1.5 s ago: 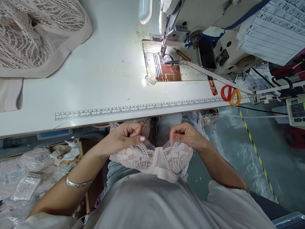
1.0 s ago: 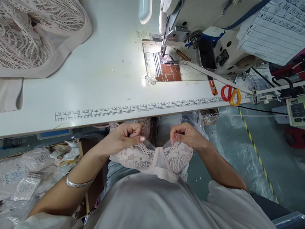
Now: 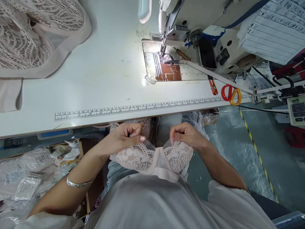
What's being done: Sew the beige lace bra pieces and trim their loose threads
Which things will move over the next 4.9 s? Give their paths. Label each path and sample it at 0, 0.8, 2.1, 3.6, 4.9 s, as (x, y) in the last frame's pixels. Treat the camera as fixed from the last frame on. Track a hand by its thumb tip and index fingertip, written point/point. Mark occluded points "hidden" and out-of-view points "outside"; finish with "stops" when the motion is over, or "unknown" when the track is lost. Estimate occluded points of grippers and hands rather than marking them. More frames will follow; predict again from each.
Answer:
beige lace bra: (155, 159) (154, 160) (134, 88) (165, 98) (164, 97)
left hand: (146, 136)/(128, 136) (149, 137)/(129, 136) (105, 44)/(105, 50) (161, 82)/(160, 70) (163, 80)/(162, 66)
right hand: (170, 135)/(173, 144) (170, 136)/(167, 143) (146, 101)/(147, 104) (167, 68)/(170, 72) (166, 71)/(162, 66)

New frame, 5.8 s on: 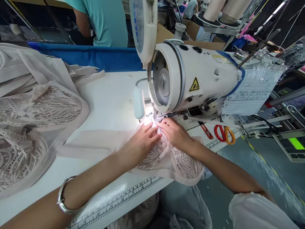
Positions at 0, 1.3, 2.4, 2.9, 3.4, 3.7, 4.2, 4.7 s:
beige lace bra: (164, 156) (162, 148) (161, 137) (163, 140) (162, 135) (160, 132) stops
left hand: (150, 139)/(159, 138) (158, 142)/(155, 141) (158, 142)/(158, 132) (160, 142)/(158, 134) (158, 139)/(156, 130) (156, 137)/(155, 127) (148, 134)/(154, 134) (146, 130)/(154, 127)
right hand: (163, 127)/(156, 127) (166, 131)/(159, 125) (168, 125)/(161, 126) (174, 132)/(162, 131) unknown

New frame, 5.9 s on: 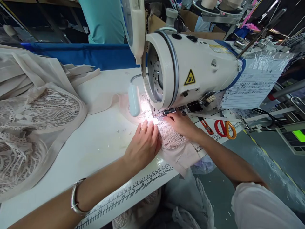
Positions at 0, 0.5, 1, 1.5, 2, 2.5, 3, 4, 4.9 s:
beige lace bra: (160, 129) (159, 129) (156, 130) (152, 129) (152, 121) (147, 121) (148, 130) (135, 125) (136, 124)
left hand: (159, 138)/(157, 126) (157, 137)/(157, 124) (148, 131)/(154, 122) (143, 126)/(152, 122) (157, 136)/(161, 133) (155, 134)/(160, 131) (152, 127)/(154, 129) (152, 134)/(153, 136) (151, 133)/(152, 135)
right hand: (164, 119)/(166, 120) (171, 122)/(159, 122) (169, 123)/(159, 124) (166, 123)/(159, 124) (166, 123)/(159, 124) (166, 124)/(161, 131) (166, 123)/(157, 125) (165, 125)/(159, 128) (166, 127)/(161, 133)

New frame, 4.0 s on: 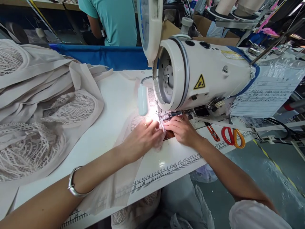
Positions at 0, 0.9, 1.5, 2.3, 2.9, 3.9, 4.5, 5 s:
beige lace bra: (141, 124) (142, 123) (141, 121) (138, 119) (136, 116) (128, 110) (127, 108) (124, 109)
left hand: (157, 134)/(157, 137) (156, 133)/(157, 135) (157, 132)/(159, 129) (157, 133)/(163, 133) (156, 131)/(162, 127) (155, 124)/(156, 116) (155, 122)/(155, 114) (146, 114)/(143, 102)
right hand: (170, 127)/(163, 129) (171, 129)/(165, 135) (171, 127)/(163, 129) (170, 127)/(164, 130) (171, 126)/(165, 130) (210, 131)/(207, 131) unknown

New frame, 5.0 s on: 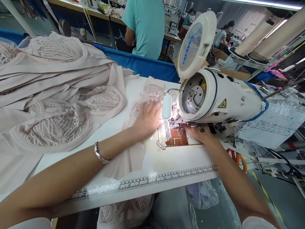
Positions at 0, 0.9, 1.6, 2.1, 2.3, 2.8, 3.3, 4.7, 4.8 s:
beige lace bra: (143, 109) (147, 133) (143, 216) (139, 221) (142, 221) outside outside outside outside
orange thread snips: hidden (181, 143) (191, 204) hidden hidden hidden outside outside outside
left hand: (161, 119)/(160, 108) (143, 155)/(142, 149) (137, 193)/(161, 179) (156, 196)/(168, 192) (158, 198)/(161, 196) outside outside outside outside
right hand: (188, 126)/(186, 127) (178, 144)/(174, 141) (186, 189)/(183, 197) (212, 130)/(207, 120) (207, 123)/(204, 113) (175, 225)/outside outside outside outside

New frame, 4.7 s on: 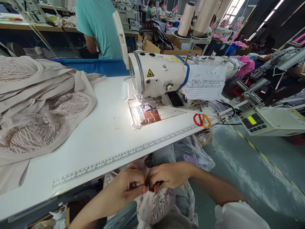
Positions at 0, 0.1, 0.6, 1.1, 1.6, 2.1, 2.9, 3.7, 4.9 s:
beige lace bra: (153, 204) (151, 203) (161, 200) (159, 193) (150, 203) (148, 196) (151, 196) (149, 194) (149, 193)
orange thread snips: (153, 185) (154, 185) (152, 180) (171, 121) (175, 122) stops
left hand: (148, 185)/(137, 197) (148, 186)/(135, 197) (151, 190)/(146, 203) (149, 189)/(143, 202) (141, 192)/(134, 202) (140, 185)/(126, 192) (125, 172)/(118, 184) (131, 164)/(123, 174) (131, 165)/(123, 175)
right hand: (154, 193)/(157, 195) (154, 193)/(160, 192) (152, 186)/(156, 189) (165, 128)/(163, 122) (155, 199)/(164, 188) (157, 188)/(164, 181) (166, 160)/(167, 165) (165, 153)/(167, 161) (166, 153)/(168, 161)

